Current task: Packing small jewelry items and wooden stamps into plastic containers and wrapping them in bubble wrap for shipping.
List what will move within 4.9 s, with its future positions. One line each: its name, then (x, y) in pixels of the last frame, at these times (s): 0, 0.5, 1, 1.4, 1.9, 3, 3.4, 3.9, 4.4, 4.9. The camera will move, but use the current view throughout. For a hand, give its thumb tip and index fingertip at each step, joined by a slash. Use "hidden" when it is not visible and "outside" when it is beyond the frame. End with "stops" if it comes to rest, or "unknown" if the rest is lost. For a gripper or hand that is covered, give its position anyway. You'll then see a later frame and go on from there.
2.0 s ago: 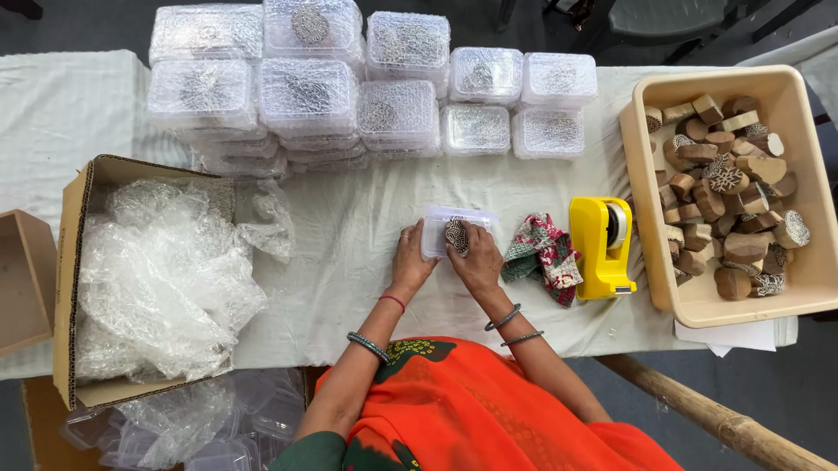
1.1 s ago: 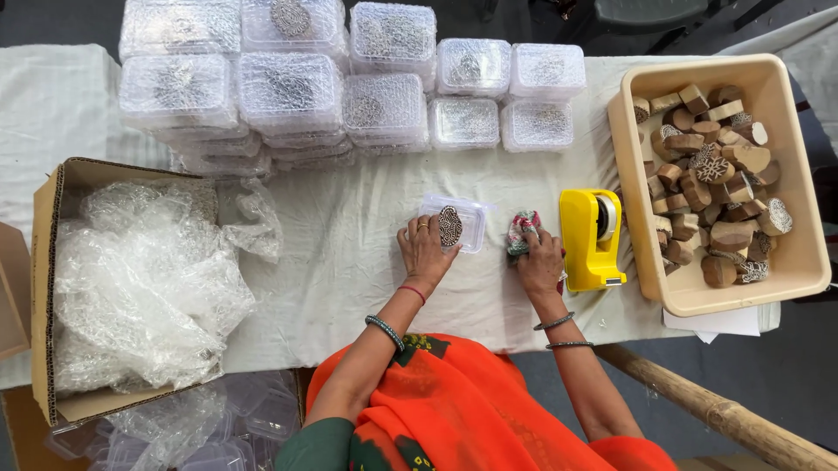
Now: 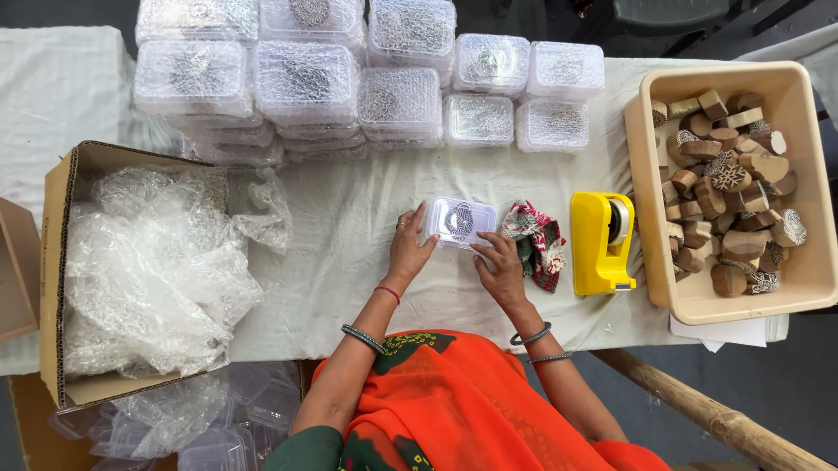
small clear plastic container: (460, 222) (459, 222) (454, 205) (456, 203) stops
carved wooden stamp: (460, 221) (457, 221) (450, 205) (454, 202) (451, 200) (450, 200) (454, 201) stops
left hand: (439, 237)/(425, 201) (436, 236)/(426, 199) (430, 223)/(421, 185) (434, 230)/(443, 190) (430, 225)/(443, 182) (440, 227)/(446, 185) (433, 228)/(448, 186) (424, 209)/(449, 187) (422, 226)/(420, 177) (442, 226)/(417, 185)
right hand: (477, 258)/(472, 245) (485, 240)/(499, 222) (478, 220)/(486, 206) (478, 221)/(488, 187) (467, 232)/(480, 187) (467, 233)/(480, 189) (468, 234)/(477, 185) (469, 228)/(477, 185) (472, 236)/(496, 194) (498, 225)/(505, 201)

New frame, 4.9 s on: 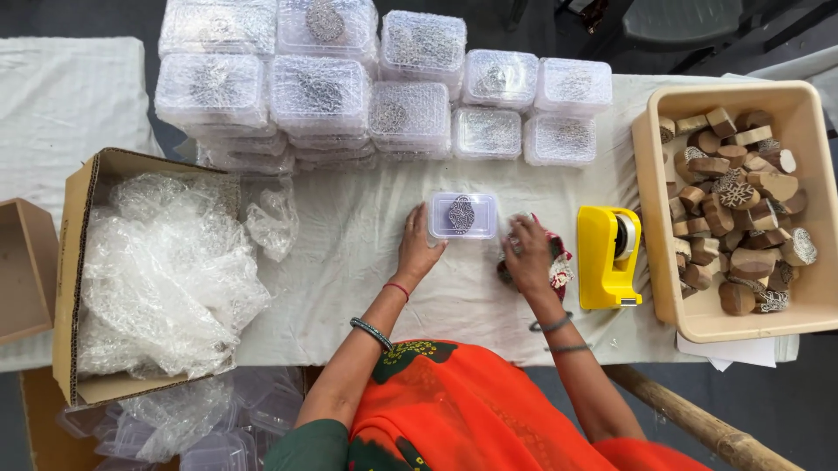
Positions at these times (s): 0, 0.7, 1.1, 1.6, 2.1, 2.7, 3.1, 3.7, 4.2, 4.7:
carved wooden stamp: (461, 213) (462, 220) (463, 224) (451, 230) (452, 218) (458, 220) (452, 215) (456, 218) (458, 209) (458, 209)
red and green patterned cloth: (549, 262) (467, 211) (506, 207) (506, 223) (513, 281) (525, 275) stops
small bubble wrap scrap: (274, 222) (274, 222) (274, 222) (274, 222) (274, 222) (274, 222) (274, 222) (287, 216) (333, 252) (336, 267)
left hand: (446, 242)/(421, 202) (445, 244)/(436, 195) (447, 241)/(443, 199) (440, 250)/(431, 209) (448, 246)/(426, 201) (420, 272)/(396, 234) (327, 300)/(308, 281) (287, 233)/(279, 224) (312, 263)/(320, 260) (268, 268)/(282, 268)
right hand: (502, 242)/(508, 218) (466, 235)/(457, 215) (524, 214)/(515, 189) (509, 216)/(500, 210) (532, 275)/(518, 264) (462, 254)/(461, 201) (458, 243)/(453, 192) (458, 246)/(461, 192) (363, 248)/(367, 208) (394, 257)/(396, 251)

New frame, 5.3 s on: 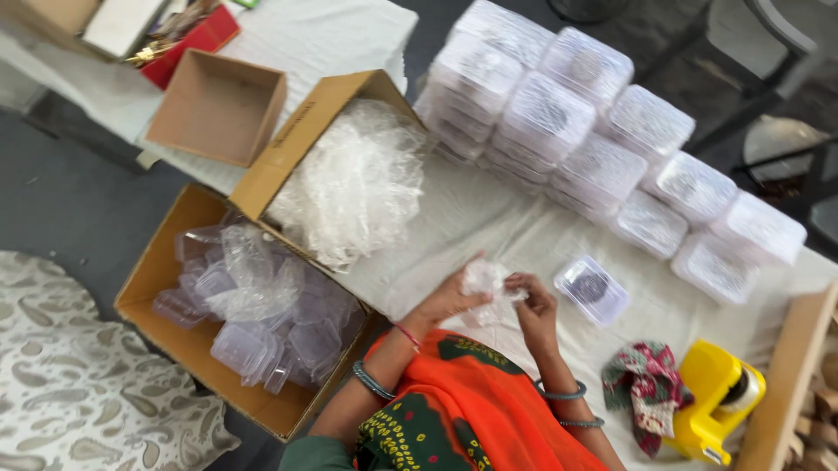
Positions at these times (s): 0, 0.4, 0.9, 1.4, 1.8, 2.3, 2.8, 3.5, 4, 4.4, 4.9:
small bubble wrap scrap: (488, 287) (401, 197) (361, 110) hidden hidden hidden hidden hidden hidden hidden hidden
bubble wrap sheet: hidden hidden hidden hidden (399, 180) (419, 222) (517, 305) (526, 294) (551, 328) (573, 327) (472, 263)
left hand: (489, 298)/(485, 254) (402, 204)/(389, 180) (344, 111)/(350, 121) (360, 116)/(359, 115) (404, 206)/(379, 158) (349, 192)/(352, 183) (343, 194)/(340, 176) (535, 309)/(545, 254) (567, 283)/(559, 291) (590, 259)/(573, 269) (531, 214)/(530, 226)
right hand: (520, 300)/(514, 283) (509, 299)/(513, 276) (509, 314)/(507, 304) (543, 275)/(549, 260) (418, 195)/(426, 182) (478, 233)/(472, 242) (626, 307)/(619, 309) (603, 305)/(594, 297) (600, 334)/(603, 332) (636, 343)/(632, 340) (559, 336)/(551, 332)

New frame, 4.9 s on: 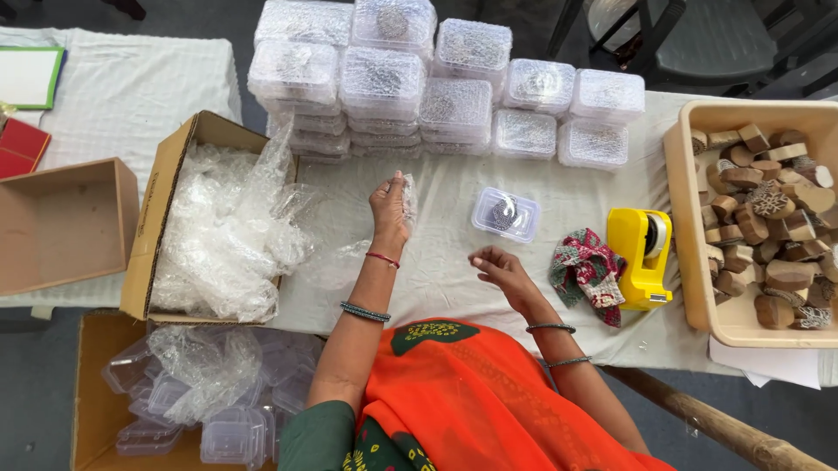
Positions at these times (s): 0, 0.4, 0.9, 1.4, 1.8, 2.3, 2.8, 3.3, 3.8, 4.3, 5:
small clear plastic container: (505, 215) (505, 215) (505, 215) (505, 215) (505, 215) (505, 215) (505, 215) (502, 211) (497, 200) stops
bubble wrap sheet: (373, 242) (402, 254) (421, 274) (417, 277) (462, 268) (490, 239) (507, 216) (521, 217) (513, 220) (501, 221) (496, 215)
left hand: (399, 172)/(404, 183) (480, 211)/(487, 220) (501, 292)/(499, 292) (468, 313)/(470, 306) (425, 262)/(408, 225) (443, 207)/(443, 208) (451, 171)/(445, 185) (466, 172)/(459, 189) (472, 197)/(471, 184) (456, 215)/(451, 229) (440, 211)/(439, 228)
right hand: (476, 263)/(472, 263) (466, 242)/(445, 236) (487, 254)/(488, 241) (453, 275)/(449, 259) (512, 230)/(503, 233) (560, 211)/(553, 215) (573, 189)/(571, 205) (493, 206)/(498, 190) (474, 179)/(478, 157) (490, 170)/(484, 167) (511, 190)/(520, 174)

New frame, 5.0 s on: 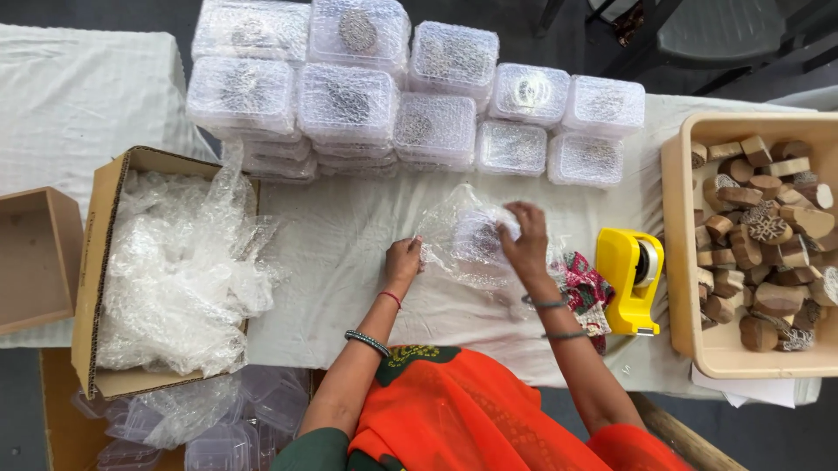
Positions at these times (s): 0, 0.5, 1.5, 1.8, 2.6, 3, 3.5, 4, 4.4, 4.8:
small clear plastic container: (482, 235) (486, 237) (491, 241) (491, 241) (489, 239) (488, 239) (475, 257) stops
carved wooden stamp: (483, 237) (484, 237) (484, 241) (484, 240) (484, 238) (484, 238) (469, 257) stops
bubble wrap sheet: (481, 245) (490, 247) (480, 246) (481, 246) (488, 256) (487, 257) (474, 261) (457, 252) (452, 245) (454, 243)
left hand: (421, 236)/(420, 253) (441, 233)/(444, 219) (482, 269)/(489, 234) (481, 271)/(489, 234) (458, 272)/(483, 207) (457, 273)/(477, 207) (435, 215)/(434, 234) (416, 268)/(396, 261) (415, 258)/(410, 263) (421, 245)/(416, 254)
right hand: (497, 221)/(507, 204) (475, 250)/(492, 216) (505, 198)/(513, 201) (516, 204)/(520, 205) (491, 279)/(513, 217) (494, 279)/(517, 215) (526, 238)/(527, 252) (472, 310)/(482, 284) (478, 296)/(477, 290) (456, 309)/(465, 277)

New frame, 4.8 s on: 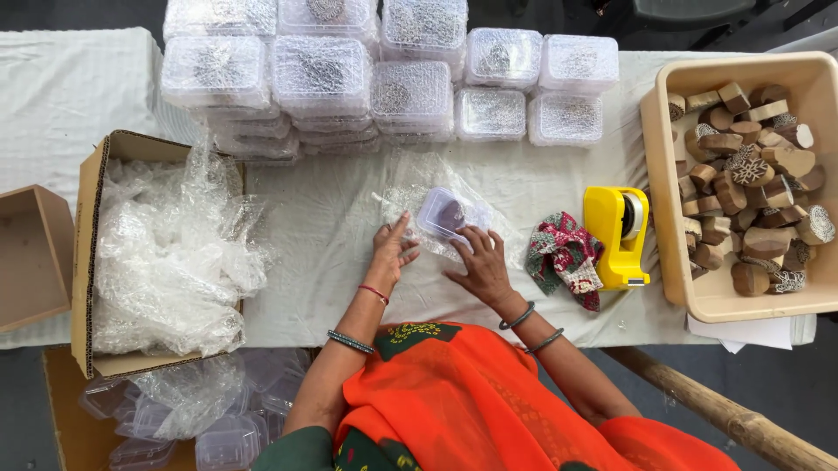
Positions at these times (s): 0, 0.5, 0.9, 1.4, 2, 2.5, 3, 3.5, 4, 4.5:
small clear plastic container: (454, 218) (446, 216) (447, 211) (450, 212) (451, 209) (453, 210) (445, 205) (446, 206) (454, 211) (459, 217)
bubble wrap sheet: (440, 209) (427, 206) (424, 210) (425, 199) (429, 196) (430, 198) (424, 195) (424, 195) (434, 197) (442, 205)
left hand: (407, 215)/(404, 225) (427, 250)/(430, 252) (426, 258)/(429, 262) (428, 212)/(444, 220) (413, 209)/(421, 212) (443, 252)/(454, 224) (440, 251)/(453, 224) (435, 246)/(455, 223) (436, 214)/(438, 216) (443, 221)/(449, 201)
right hand: (447, 273)/(452, 240) (452, 244)/(455, 197) (454, 238)/(462, 190) (458, 238)/(456, 198) (468, 227)/(475, 228) (480, 213)/(481, 206) (453, 212)/(462, 190) (465, 213)/(460, 205) (457, 233)/(459, 213) (475, 228)/(478, 213)

